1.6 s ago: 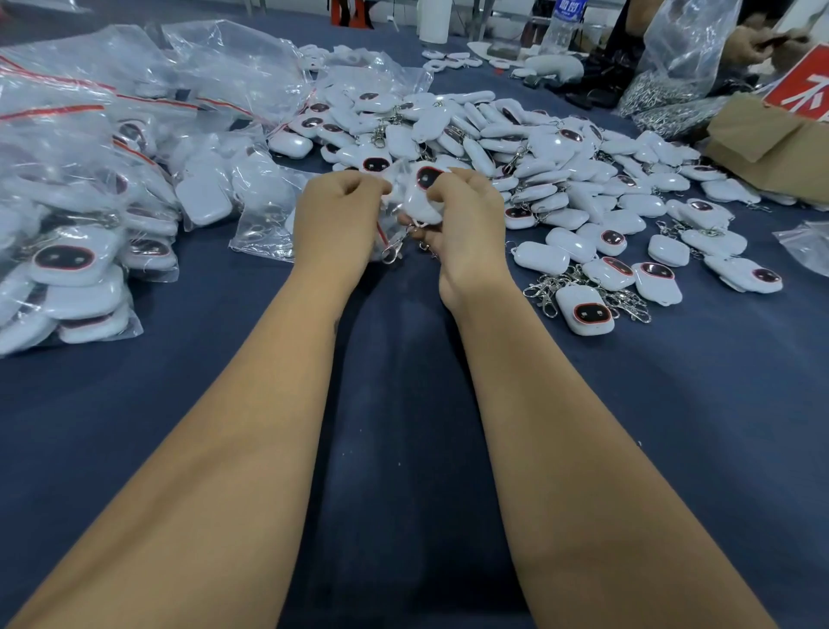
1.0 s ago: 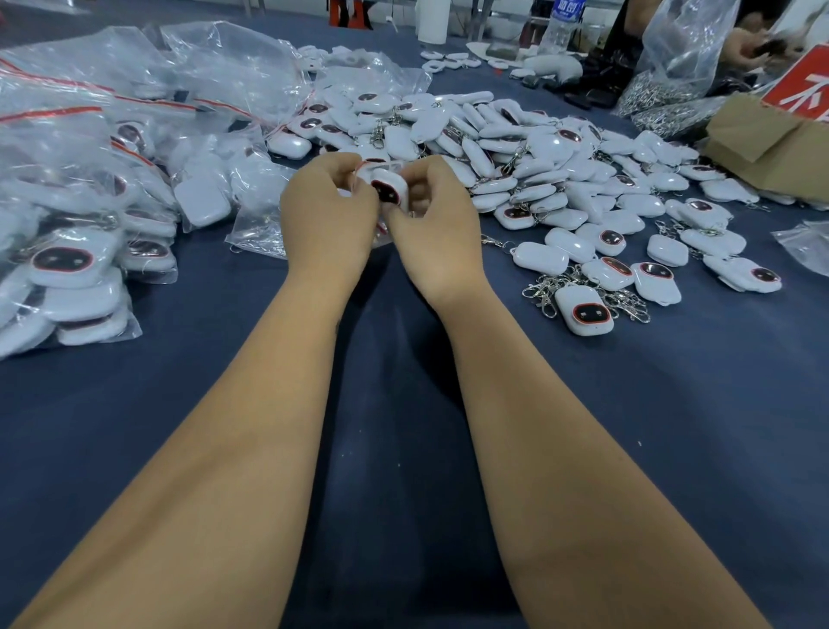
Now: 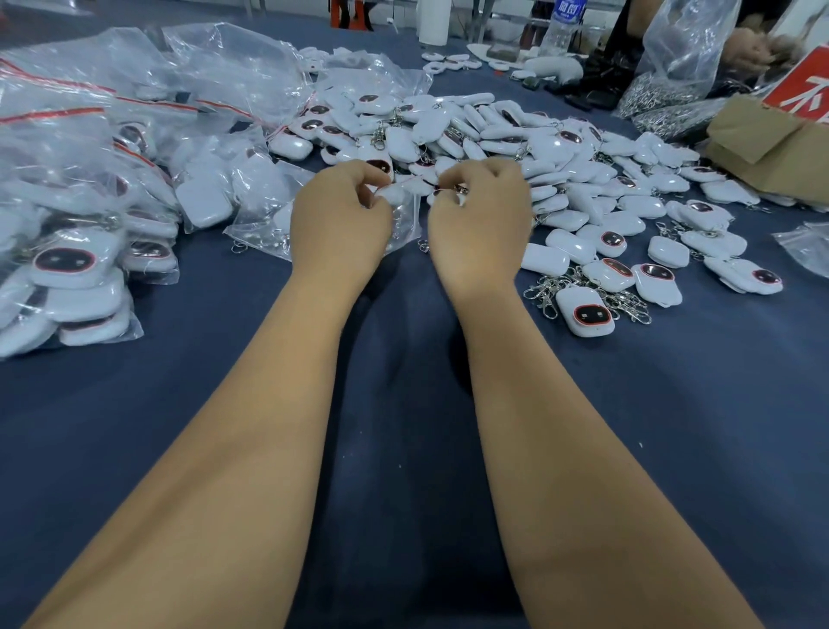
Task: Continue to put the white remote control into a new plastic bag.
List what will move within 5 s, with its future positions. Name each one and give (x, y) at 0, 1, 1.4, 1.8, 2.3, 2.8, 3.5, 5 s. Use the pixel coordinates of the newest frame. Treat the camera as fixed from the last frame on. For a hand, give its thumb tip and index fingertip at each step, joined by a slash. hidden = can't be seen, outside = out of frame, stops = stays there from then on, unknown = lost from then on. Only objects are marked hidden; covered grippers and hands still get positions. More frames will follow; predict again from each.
white remote control keychain: hidden hidden hidden hidden (433, 173) (414, 187) (416, 190) (428, 199)
left hand: (370, 200)/(388, 175) (380, 202)/(391, 187) (335, 198)/(343, 170) (364, 214)/(384, 192) (381, 208)/(409, 196) (384, 189)/(393, 214) (400, 201)/(405, 218) (400, 210)/(406, 223)
right hand: (452, 195)/(442, 174) (437, 236)/(448, 224) (495, 221)/(497, 175) (490, 218)/(499, 194) (409, 203)/(444, 158) (430, 220)/(405, 170) (420, 215)/(435, 178) (429, 201)/(429, 173)

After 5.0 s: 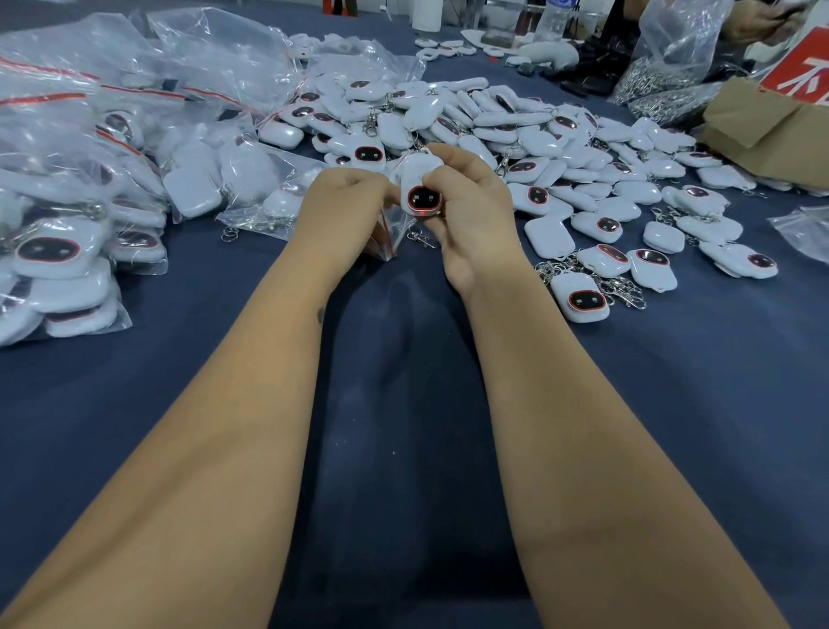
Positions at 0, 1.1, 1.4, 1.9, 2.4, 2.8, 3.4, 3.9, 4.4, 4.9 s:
clear zip bag with red seal: (290, 204) (263, 197) (269, 198) (292, 199) (281, 201) (289, 202) stops
white remote control keychain: hidden (473, 203) (461, 193) (441, 177) (421, 161) (408, 183) (403, 187) stops
left hand: (393, 197)/(398, 210) (363, 154)/(369, 132) (365, 157)/(372, 143) (382, 216)/(407, 201) (370, 176)/(394, 161) (387, 174)/(388, 195) (388, 175)/(393, 189) (382, 179)/(384, 193) (390, 180)/(399, 192) (394, 186)/(402, 203)
right hand: (422, 188)/(421, 159) (383, 216)/(354, 208) (435, 210)/(404, 182) (466, 221)/(458, 212) (416, 174)/(408, 162) (409, 201)/(399, 184) (405, 206)/(396, 174) (402, 183)/(392, 174) (404, 185)/(396, 170) (409, 201)/(394, 177)

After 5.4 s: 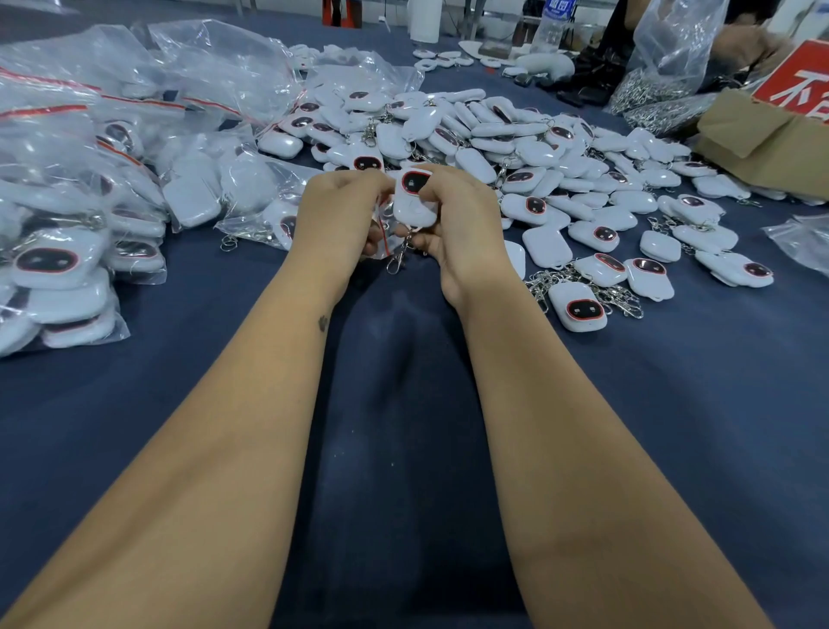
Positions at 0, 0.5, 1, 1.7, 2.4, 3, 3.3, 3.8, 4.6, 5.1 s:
clear zip bag with red seal: (288, 211) (283, 211) (271, 212) (261, 206) (284, 206) (268, 205) (271, 207) (286, 211) stops
white remote control keychain: (414, 197) (407, 200) (401, 176) (373, 200) hidden hidden hidden hidden hidden hidden
white remote control keychain: (429, 200) (429, 200) (429, 200) (429, 200) (429, 200) (413, 208) (413, 200) (413, 183) (393, 188) (395, 190)
left hand: (388, 183)/(391, 192) (374, 194)/(390, 175) (363, 175)/(378, 186) (351, 145)/(369, 142) (396, 161)/(402, 150) (340, 192)/(346, 168) (355, 187)/(375, 160) (362, 209)/(390, 194) (373, 194)/(378, 217) (376, 187)/(383, 205)
right hand: (420, 207)/(400, 183) (412, 212)/(394, 181) (390, 191)/(404, 171) (377, 194)/(359, 178) (377, 230)/(362, 237) (418, 234)/(410, 177) (435, 191)/(431, 199) (433, 164)/(408, 177) (386, 206)/(388, 191) (399, 196)/(381, 186)

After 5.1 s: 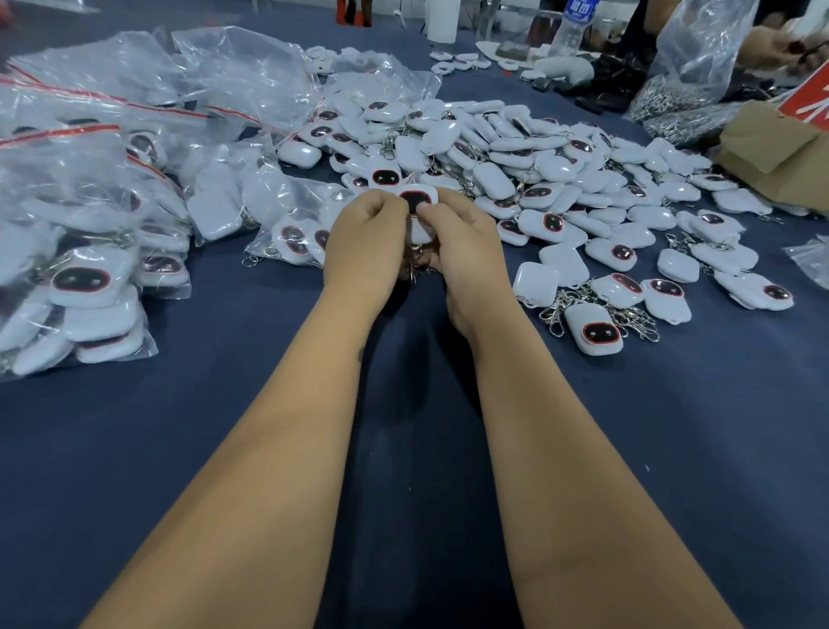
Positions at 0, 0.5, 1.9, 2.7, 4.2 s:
white remote control keychain: (535, 284) (535, 284) (535, 284) hidden (426, 208)
left hand: (396, 205)/(402, 225) (403, 199)/(407, 212) (380, 176)/(391, 160) (411, 208)/(424, 193) (399, 214)/(401, 221)
right hand: (418, 214)/(401, 205) (421, 216)/(402, 210) (409, 201)/(410, 196) (429, 239)/(447, 204) (426, 232)/(409, 217)

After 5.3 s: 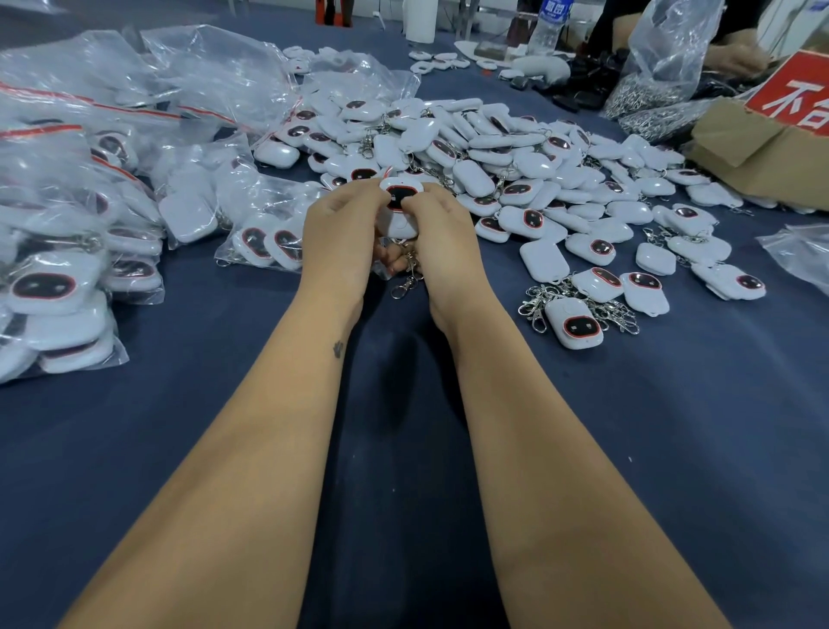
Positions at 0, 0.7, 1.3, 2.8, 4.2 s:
white remote control keychain: (400, 206) (399, 205) (433, 188) hidden hidden
white remote control keychain: (522, 222) (522, 222) (522, 222) hidden (421, 215)
left hand: (385, 197)/(399, 198) (387, 194)/(412, 184) (361, 199)/(355, 164) (369, 197)/(388, 179) (375, 205)/(400, 187)
right hand: (400, 205)/(389, 207) (396, 211)/(382, 203) (427, 214)/(423, 200) (467, 236)/(499, 193) (424, 200)/(427, 184)

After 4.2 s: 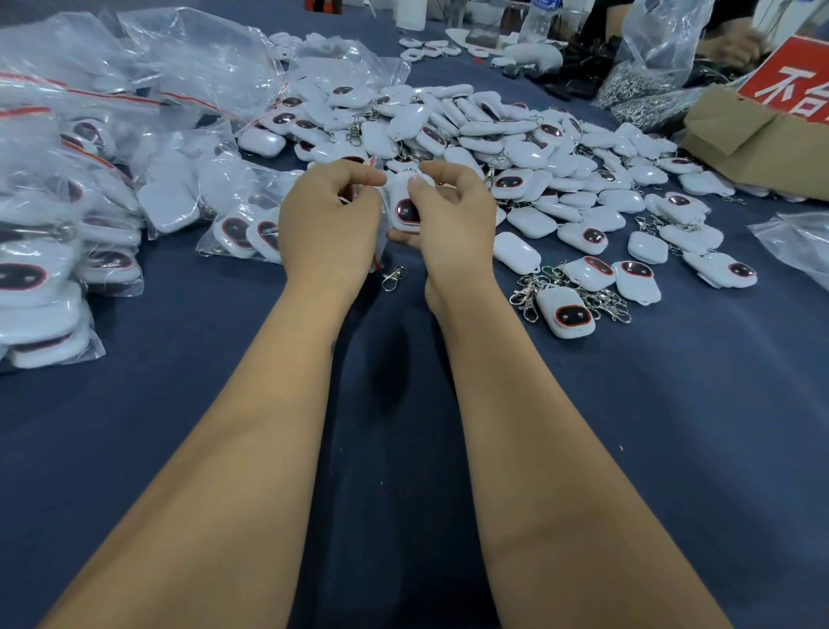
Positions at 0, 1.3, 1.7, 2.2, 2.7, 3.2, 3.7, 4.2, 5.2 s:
clear zip bag with red seal: (275, 218) (273, 218) (276, 217) (276, 216) (277, 219) (278, 220) (259, 215) (247, 212) (292, 223)
white remote control keychain: (409, 202) (400, 181) (392, 184) (394, 191) (392, 195) (389, 192) (442, 168) hidden hidden
left hand: (362, 192)/(388, 173) (359, 181)/(384, 163) (364, 173)/(377, 161) (365, 182)/(376, 175) (368, 188)/(375, 186) (382, 183)/(382, 193) (343, 177)/(336, 143) (335, 157)/(350, 134) (385, 225)/(412, 212)
right hand: (413, 187)/(416, 171) (391, 199)/(392, 204) (381, 204)/(371, 199) (397, 192)/(387, 183) (401, 198)/(388, 187) (398, 196)/(386, 181) (450, 177)/(451, 172) (356, 205)/(356, 216) (450, 233)/(485, 197)

